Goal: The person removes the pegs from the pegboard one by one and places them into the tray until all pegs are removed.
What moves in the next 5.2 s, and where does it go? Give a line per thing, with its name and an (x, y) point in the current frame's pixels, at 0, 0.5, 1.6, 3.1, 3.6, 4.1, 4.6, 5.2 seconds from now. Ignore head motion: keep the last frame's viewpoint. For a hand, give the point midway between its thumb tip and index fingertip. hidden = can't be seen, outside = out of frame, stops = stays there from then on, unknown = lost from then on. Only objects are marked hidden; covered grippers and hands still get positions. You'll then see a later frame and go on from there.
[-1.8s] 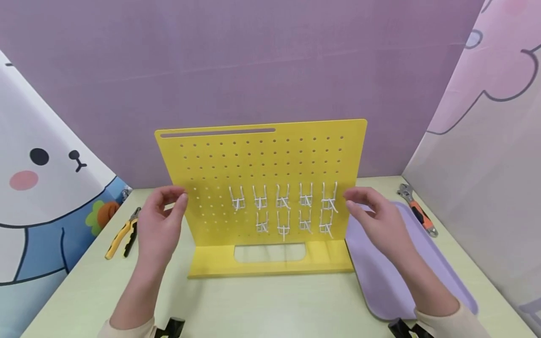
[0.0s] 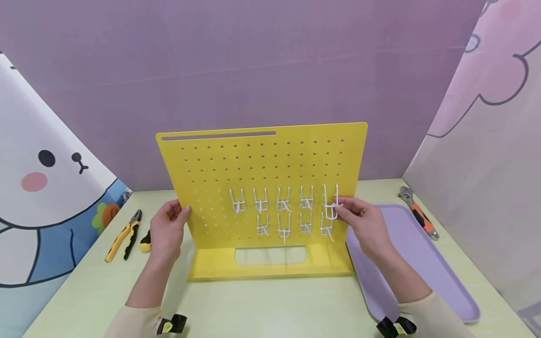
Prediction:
white metal peg hook: (331, 206) (336, 204) (363, 218) (355, 244) stops
right hand: (334, 205) (338, 204) (363, 218) (360, 243) (369, 222) (352, 205) (326, 204) (309, 201)

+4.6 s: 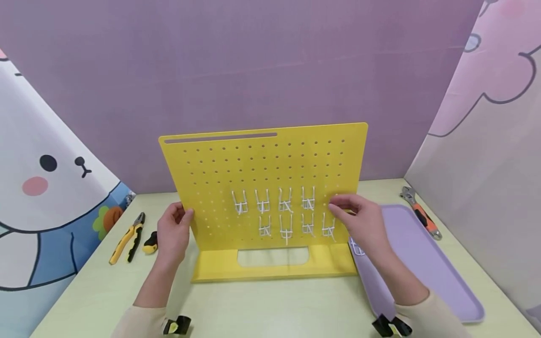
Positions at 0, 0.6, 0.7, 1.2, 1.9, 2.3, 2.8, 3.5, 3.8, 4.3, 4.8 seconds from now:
white metal peg hook: (309, 201) (309, 201) (308, 200) (308, 203) (308, 203) (308, 201) (309, 202) (320, 205) (335, 212) (356, 218) (370, 221)
right hand: (328, 204) (310, 201) (310, 201) (311, 200) (312, 200) (308, 199) (311, 198) (323, 203) (338, 209) (357, 215) (371, 217)

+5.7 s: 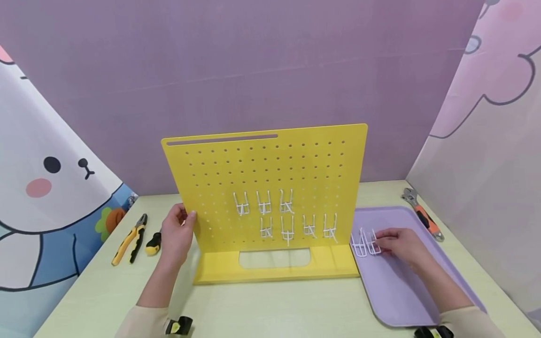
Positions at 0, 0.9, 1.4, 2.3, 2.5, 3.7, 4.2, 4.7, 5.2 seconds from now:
white metal peg hook: (287, 204) (287, 204) (287, 204) (287, 204) (287, 204) (284, 205) (289, 210) (318, 220) (346, 227)
right hand: (375, 241) (381, 229) (378, 200) (303, 205) (296, 206) (283, 207) (291, 209) (320, 218) (350, 225)

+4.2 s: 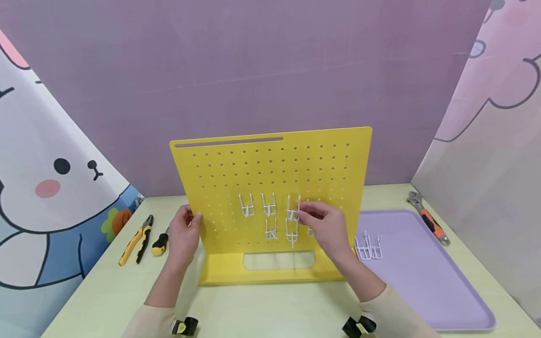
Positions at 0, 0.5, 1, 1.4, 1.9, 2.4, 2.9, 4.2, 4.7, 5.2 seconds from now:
white metal peg hook: (293, 211) (323, 222) (351, 229) (373, 231) (392, 231) (392, 247) (388, 250) hidden (388, 249) (388, 249)
right hand: (295, 211) (325, 220) (354, 227) (375, 229) (393, 231) (396, 246) (393, 247) (346, 194) (302, 202) (279, 207)

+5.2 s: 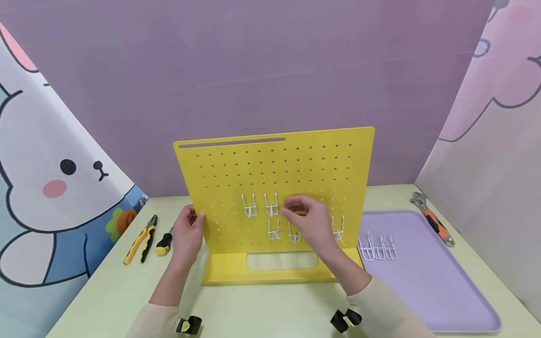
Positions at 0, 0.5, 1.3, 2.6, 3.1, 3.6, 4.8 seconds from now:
white metal peg hook: (272, 207) (271, 206) (270, 208) (282, 212) (313, 220) (340, 225) (377, 232)
right hand: (281, 207) (271, 208) (271, 206) (284, 210) (316, 219) (345, 223) (383, 230)

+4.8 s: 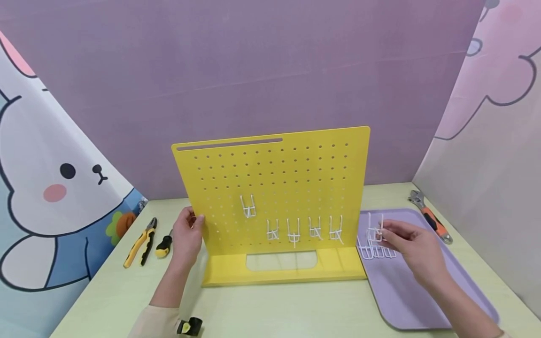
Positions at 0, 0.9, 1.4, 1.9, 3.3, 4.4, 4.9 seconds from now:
white metal peg hook: (375, 231) (387, 231) (394, 231) (401, 231) (401, 247) stops
right hand: (380, 228) (389, 226) (396, 225) (402, 226) (407, 245) (409, 219) (379, 206)

